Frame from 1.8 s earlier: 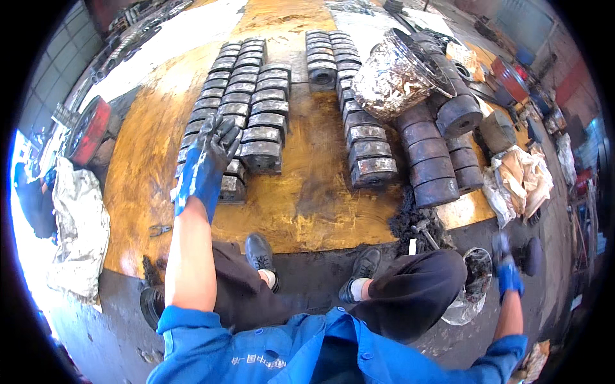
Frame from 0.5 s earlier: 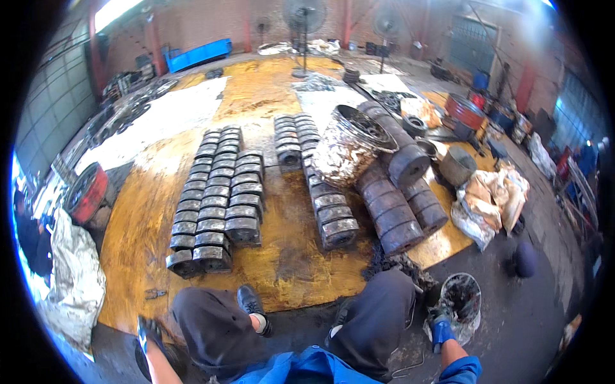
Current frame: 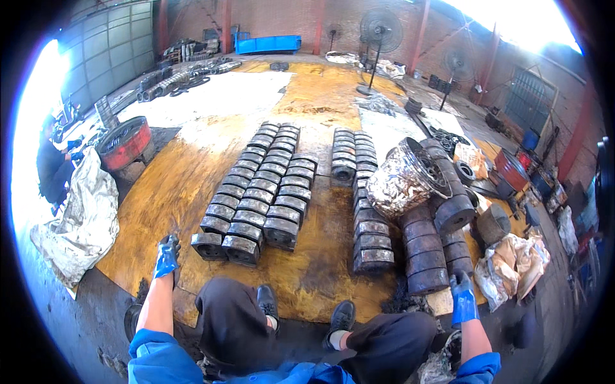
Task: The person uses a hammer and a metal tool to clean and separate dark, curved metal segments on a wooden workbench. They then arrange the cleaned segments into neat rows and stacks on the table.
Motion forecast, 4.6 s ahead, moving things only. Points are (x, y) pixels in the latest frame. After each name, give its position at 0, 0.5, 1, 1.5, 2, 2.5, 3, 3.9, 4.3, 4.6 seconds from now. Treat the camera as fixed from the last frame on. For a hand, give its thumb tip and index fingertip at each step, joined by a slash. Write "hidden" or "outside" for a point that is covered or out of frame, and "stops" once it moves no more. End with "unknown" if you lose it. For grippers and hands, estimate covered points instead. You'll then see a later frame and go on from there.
curved dark metal segment: (305, 158) (305, 158) (305, 158) (305, 158) (305, 158) (308, 166) (307, 172) (320, 143) (314, 136) (316, 132)
left hand: (170, 236)/(172, 237) (246, 204)/(245, 200) (290, 191)/(292, 183) (302, 197)/(302, 196) (302, 205)/(303, 203) (306, 172)/(310, 167) (303, 175)/(304, 177) (323, 147)/(323, 150) (323, 136)/(319, 138) (317, 136)/(318, 135)
right hand: (450, 277)/(451, 273) (375, 242)/(378, 230) (371, 241)/(377, 231) (367, 251)/(371, 240) (358, 234)/(365, 230) (337, 173)/(352, 166) stops

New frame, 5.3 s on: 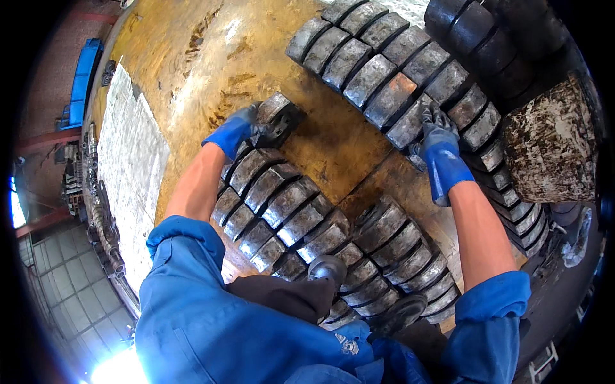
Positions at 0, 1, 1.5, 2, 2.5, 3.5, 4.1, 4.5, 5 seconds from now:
curved dark metal segment: (379, 225) (370, 206) (299, 139) (291, 136) stops
curved dark metal segment: (396, 246) (396, 246) (396, 246) (396, 246) (389, 236) (322, 154) (314, 154) stops
curved dark metal segment: (410, 265) (410, 265) (410, 265) (410, 265) (410, 265) (410, 265) (408, 258) (378, 210) (343, 175)
left hand: (266, 130)/(259, 108) (386, 193)/(384, 178) (300, 133)/(291, 119) (380, 211)/(384, 190) (400, 225)/(399, 209) (335, 174)/(334, 146) (402, 260)/(412, 249) (383, 210)/(385, 201) (337, 185)/(333, 150)
right hand: (416, 146)/(422, 104) (414, 148)/(425, 101) (415, 147)/(426, 103) (422, 142)/(424, 106) (427, 149)/(427, 115) (427, 157)/(430, 120) (424, 162)/(431, 127) stops

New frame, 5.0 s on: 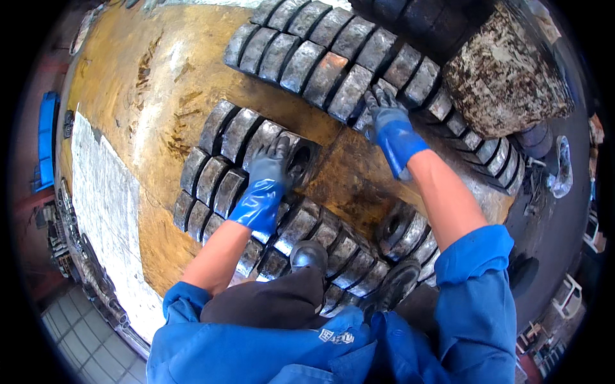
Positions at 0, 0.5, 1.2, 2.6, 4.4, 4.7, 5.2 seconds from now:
curved dark metal segment: (402, 231) (403, 224) (378, 230) (327, 185) (356, 200) (349, 194) (321, 175)
left hand: (295, 171)/(283, 139) (306, 168)/(296, 138) (256, 126)/(242, 114) (292, 156)/(281, 143) (288, 172)/(274, 138) (289, 172)/(278, 141) (291, 143)/(284, 119)
right hand: (372, 127)/(368, 93) (382, 239)/(382, 238) (383, 235)/(383, 230) (339, 175)/(334, 181) (370, 190)/(364, 193) (366, 179)/(355, 181) (348, 171)/(335, 168)

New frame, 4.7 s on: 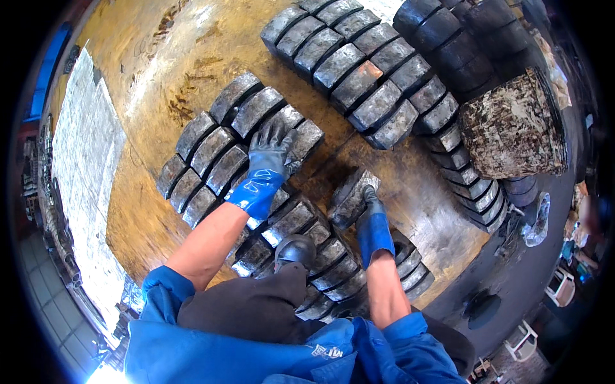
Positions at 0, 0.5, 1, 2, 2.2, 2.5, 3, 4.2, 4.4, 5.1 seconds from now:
curved dark metal segment: (353, 198) (326, 173) (326, 180) (321, 168) stops
curved dark metal segment: (402, 252) (402, 252) (402, 252) (402, 252) (401, 252) (395, 247) (364, 227) (334, 186) stops
curved dark metal segment: (410, 269) (410, 269) (410, 269) (410, 269) (410, 269) (410, 269) hidden (397, 263) (396, 263) (343, 205)
left hand: (295, 163)/(292, 129) (307, 135)/(307, 110) (320, 133)/(320, 123) (330, 144)/(333, 130) (330, 143)/(334, 129) (328, 143)/(331, 129) (331, 142)/(334, 130) (329, 140)/(332, 129) (331, 141)/(334, 130) (326, 141)/(331, 129)
right hand: (368, 187)/(356, 187) (351, 175)/(338, 171) (346, 177)/(333, 174) (356, 183)/(356, 182) (386, 238)/(387, 229) (380, 266)/(380, 262) (357, 239)/(357, 235) (391, 270)/(394, 268) (392, 270)/(393, 269) (376, 197)/(385, 190)

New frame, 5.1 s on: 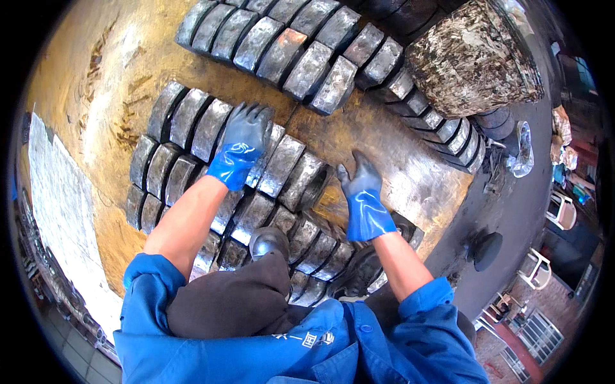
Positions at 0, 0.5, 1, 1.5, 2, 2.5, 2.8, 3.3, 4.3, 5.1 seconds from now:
curved dark metal segment: (306, 182) (320, 191) (309, 181) (314, 182) stops
curved dark metal segment: (406, 233) (406, 233) (406, 233) (399, 240) (399, 234) (348, 192) (332, 199) stops
curved dark metal segment: (194, 23) (194, 23) (194, 23) (194, 23) (194, 23) (194, 23) (194, 23) (194, 23) (197, 24) (163, 62)
left hand: (269, 122)/(272, 109) (271, 122)/(276, 109) (265, 123)/(269, 109) (267, 121)/(271, 109) (270, 120)/(274, 108) (269, 119)/(274, 106) (271, 121)/(275, 106) (267, 115)/(267, 101) (210, 11)/(198, 22) (156, 51)/(167, 53)
right hand: (338, 167)/(346, 157) (321, 185)/(319, 181) (313, 181)/(308, 182) (426, 231)/(413, 235) (421, 219)/(409, 220) (371, 167)/(354, 168) (355, 173)/(340, 172) (351, 133)/(368, 121) (315, 81)/(327, 57) (313, 76)/(325, 55)

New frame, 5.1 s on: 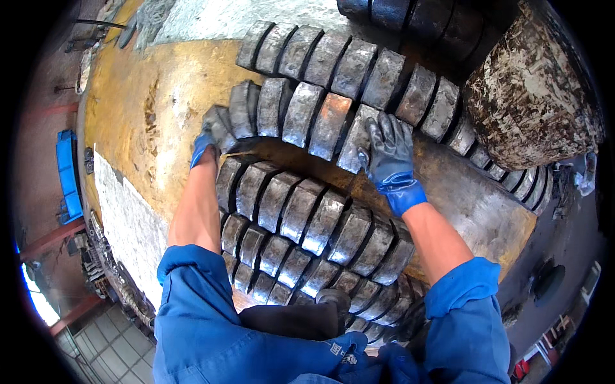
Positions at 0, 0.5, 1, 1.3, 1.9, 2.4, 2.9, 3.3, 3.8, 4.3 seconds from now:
curved dark metal segment: (220, 128) (230, 124) (231, 122) (216, 126) (428, 224) (463, 243) (467, 233) stops
curved dark metal segment: (244, 109) (244, 109) (244, 109) (244, 109) (244, 109) (244, 109) (244, 109) (256, 99) (254, 129) (311, 226)
left hand: (210, 118)/(222, 116) (221, 125)/(226, 131) (212, 118)/(227, 119) (194, 119)/(211, 119) (429, 215)/(423, 207) (465, 235)/(471, 233) (261, 108)/(249, 103) (268, 94)/(262, 90) (259, 111)/(257, 108) (307, 209)/(303, 184)
right hand: (366, 145)/(375, 119) (369, 151)/(378, 122) (369, 148)/(377, 119) (371, 150)/(379, 123) (461, 189)/(463, 178) (488, 209)/(489, 199) (390, 154)/(395, 125) (379, 165)/(389, 126) (375, 164)/(384, 127) (456, 194)/(466, 183)

